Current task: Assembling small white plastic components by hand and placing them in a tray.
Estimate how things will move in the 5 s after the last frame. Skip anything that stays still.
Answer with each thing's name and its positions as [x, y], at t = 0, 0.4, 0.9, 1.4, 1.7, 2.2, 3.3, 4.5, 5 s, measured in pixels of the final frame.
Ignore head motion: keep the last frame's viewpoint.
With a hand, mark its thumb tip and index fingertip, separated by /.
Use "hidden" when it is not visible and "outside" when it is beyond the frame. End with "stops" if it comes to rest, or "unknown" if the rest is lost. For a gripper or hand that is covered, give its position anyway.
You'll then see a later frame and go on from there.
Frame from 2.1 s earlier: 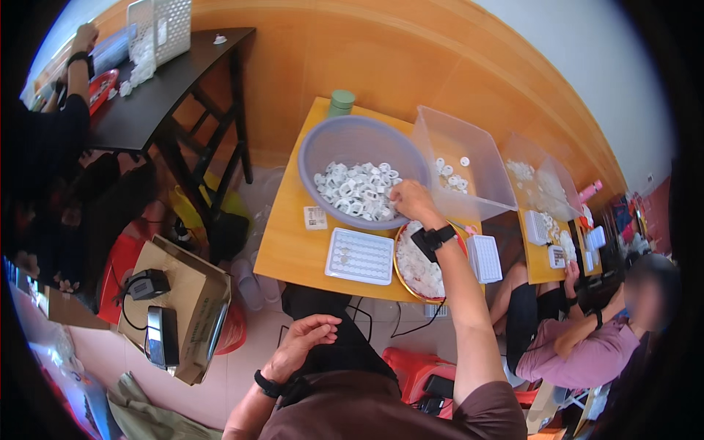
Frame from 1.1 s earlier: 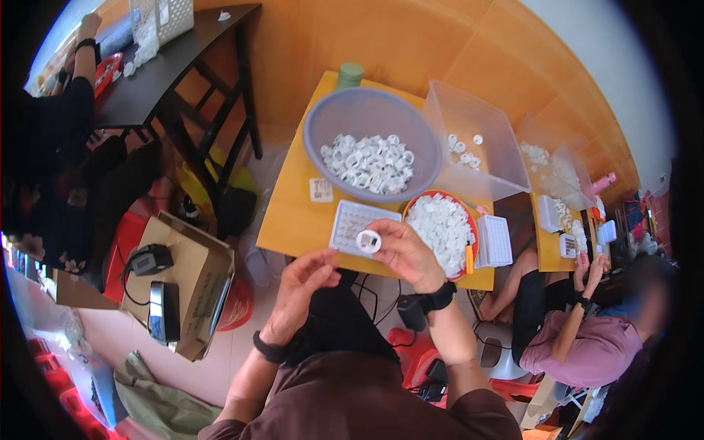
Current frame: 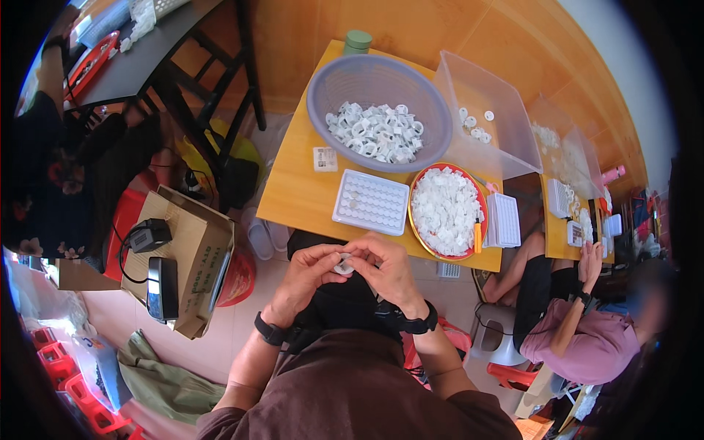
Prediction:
white round plastic housing: [343, 265] [334, 260] [326, 251] [330, 250] [331, 251] [336, 252] [332, 253] [338, 253] [343, 257]
left hand: [332, 254]/[343, 245] [320, 257]/[334, 247] [311, 250]/[325, 239] [316, 248]/[328, 237] [318, 250]/[329, 238] [323, 251]/[333, 239] [317, 250]/[330, 240] [326, 249]/[336, 241] [334, 253]/[343, 244]
right hand: [350, 259]/[348, 252] [359, 216]/[360, 212] [356, 206]/[358, 203] [340, 250]/[340, 244] [342, 257]/[341, 250] [345, 254]/[346, 251] [358, 196]/[359, 191] [350, 257]/[349, 251] [350, 258]/[353, 252]

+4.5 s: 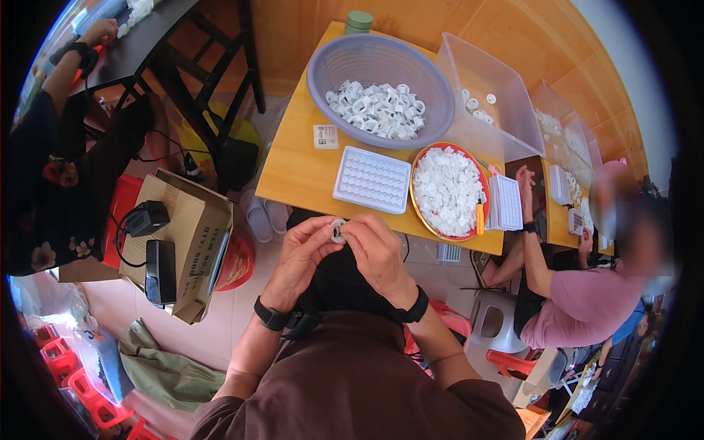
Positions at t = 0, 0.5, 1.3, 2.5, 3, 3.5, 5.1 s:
white round plastic housing: [339, 231] [344, 235] [352, 241] [351, 244] [357, 247] stops
left hand: [326, 227]/[337, 219] [334, 231]/[344, 222] [346, 237]/[356, 230] [342, 242]/[351, 234] stops
right hand: [351, 235]/[350, 229] [351, 236]/[354, 230] [357, 241]/[361, 234] [353, 245]/[357, 231] [366, 247]/[366, 242] [366, 250]/[368, 248] [425, 214]/[425, 205]

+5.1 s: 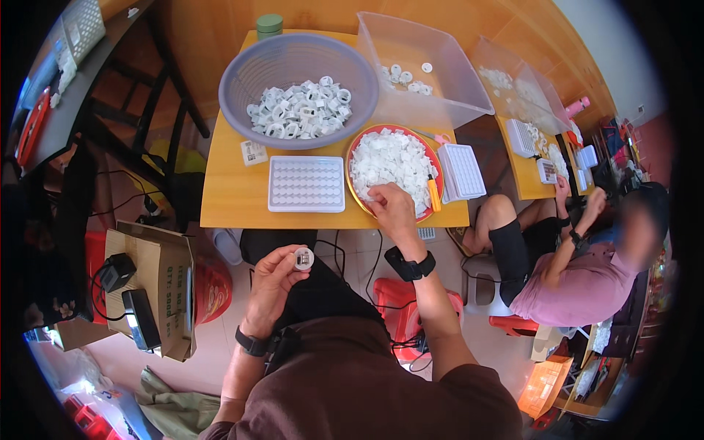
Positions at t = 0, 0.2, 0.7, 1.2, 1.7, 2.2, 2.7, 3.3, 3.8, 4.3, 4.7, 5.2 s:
white round plastic housing: [304, 258] [307, 258] [298, 261] [297, 266] [291, 261] [300, 247] [292, 252] [293, 251] [296, 246] [302, 246] [307, 246] [301, 235]
small white plastic cover: [371, 198] [383, 194] [302, 258] [298, 264] hidden hidden hidden hidden hidden hidden hidden hidden
left hand: [290, 255]/[301, 246] [291, 255]/[304, 246] [286, 253]/[300, 245] [290, 256]/[302, 249] [290, 257]/[298, 246] [297, 252]/[301, 241] [291, 259]/[292, 246] [294, 258]/[295, 246] [291, 250]/[291, 239] [297, 255]/[297, 234] [301, 257]/[301, 235] [295, 248]/[295, 229]
right hand: [374, 203]/[373, 195] [381, 198]/[382, 189] [309, 258]/[307, 251] [304, 263]/[300, 257] [297, 261]/[294, 256] [305, 251]/[306, 242] [301, 253]/[300, 247] [302, 252]/[304, 249] [299, 253]/[302, 246] [309, 250]/[306, 243] [312, 250]/[310, 240] [310, 243]/[312, 235]

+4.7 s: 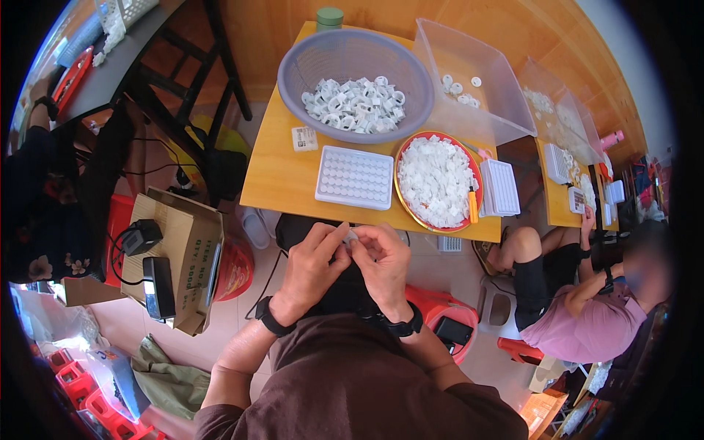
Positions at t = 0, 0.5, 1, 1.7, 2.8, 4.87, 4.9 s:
white round plastic housing: [350, 236] [346, 226] [334, 225] hidden hidden hidden hidden
white plastic battery tray: [354, 177] [354, 177] [354, 177] [354, 177] [364, 176] [497, 184] [496, 184]
left hand: [341, 247]/[346, 225] [338, 237]/[341, 218] [325, 233]/[330, 219] [325, 202]/[303, 166] [338, 219]/[308, 157] [339, 212]/[313, 157] [339, 212]/[313, 157]
right hand: [353, 241]/[353, 232] [353, 234]/[357, 226] [342, 236]/[347, 231] [447, 128]/[455, 115] [372, 211]/[379, 160] [489, 189]/[496, 176] [490, 189]/[496, 177]

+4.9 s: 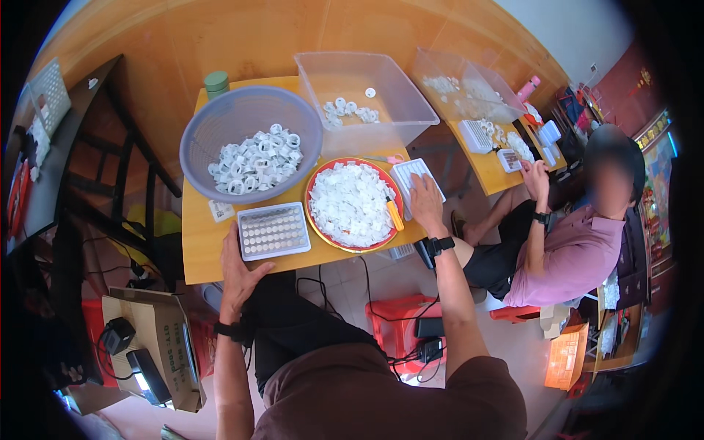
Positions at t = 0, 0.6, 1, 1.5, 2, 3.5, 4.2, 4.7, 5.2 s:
white round plastic housing: hidden hidden hidden [271, 157] [276, 260] [265, 299] [268, 299] [273, 299] [275, 299]
silver button battery: hidden hidden hidden hidden hidden hidden [302, 225] [280, 285] [275, 298]
left hand: [273, 265]/[234, 223] [274, 264]/[234, 223] [274, 263]/[234, 223] [277, 261]/[236, 222] [251, 280]/[231, 253] [252, 300]/[263, 287] [254, 300]/[267, 288] [259, 300]/[271, 286] [265, 301]/[273, 287]
right hand: [413, 190]/[415, 176] [385, 186]/[385, 177] [268, 163]/[265, 156] [267, 157]/[267, 150] [284, 257]/[284, 252] [307, 227]/[307, 224] [304, 225]/[309, 222] [286, 287]/[286, 280] [284, 300]/[280, 297]

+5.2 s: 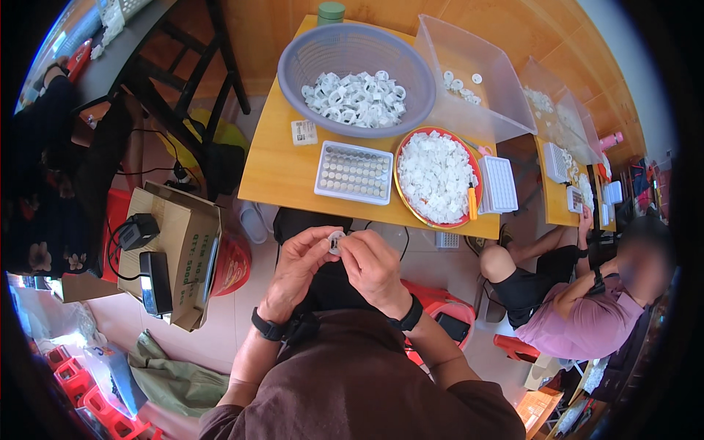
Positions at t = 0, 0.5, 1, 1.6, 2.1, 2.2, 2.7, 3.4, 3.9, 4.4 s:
white round plastic housing: [336, 242] [333, 237] [334, 239] [337, 240] [337, 242] [337, 243] [337, 243] [341, 244] [351, 246] [344, 242]
silver button battery: hidden hidden [381, 193] [348, 233] [338, 241] [338, 241] hidden hidden hidden hidden
left hand: [325, 240]/[337, 229] [320, 235]/[335, 224] [320, 236]/[336, 226] [323, 236]/[337, 226] [328, 240]/[338, 228] [328, 241]/[339, 229] [328, 240]/[337, 231] [333, 242]/[341, 232] [340, 242]/[350, 234] [331, 238]/[343, 229]
right hand: [345, 246]/[344, 241] [368, 230]/[370, 216] [384, 196]/[390, 193] [355, 234]/[358, 230] [349, 243]/[348, 239] [349, 244]/[347, 239] [345, 244]/[347, 240] [350, 241]/[353, 237] [351, 245]/[356, 234] [424, 207]/[425, 201]

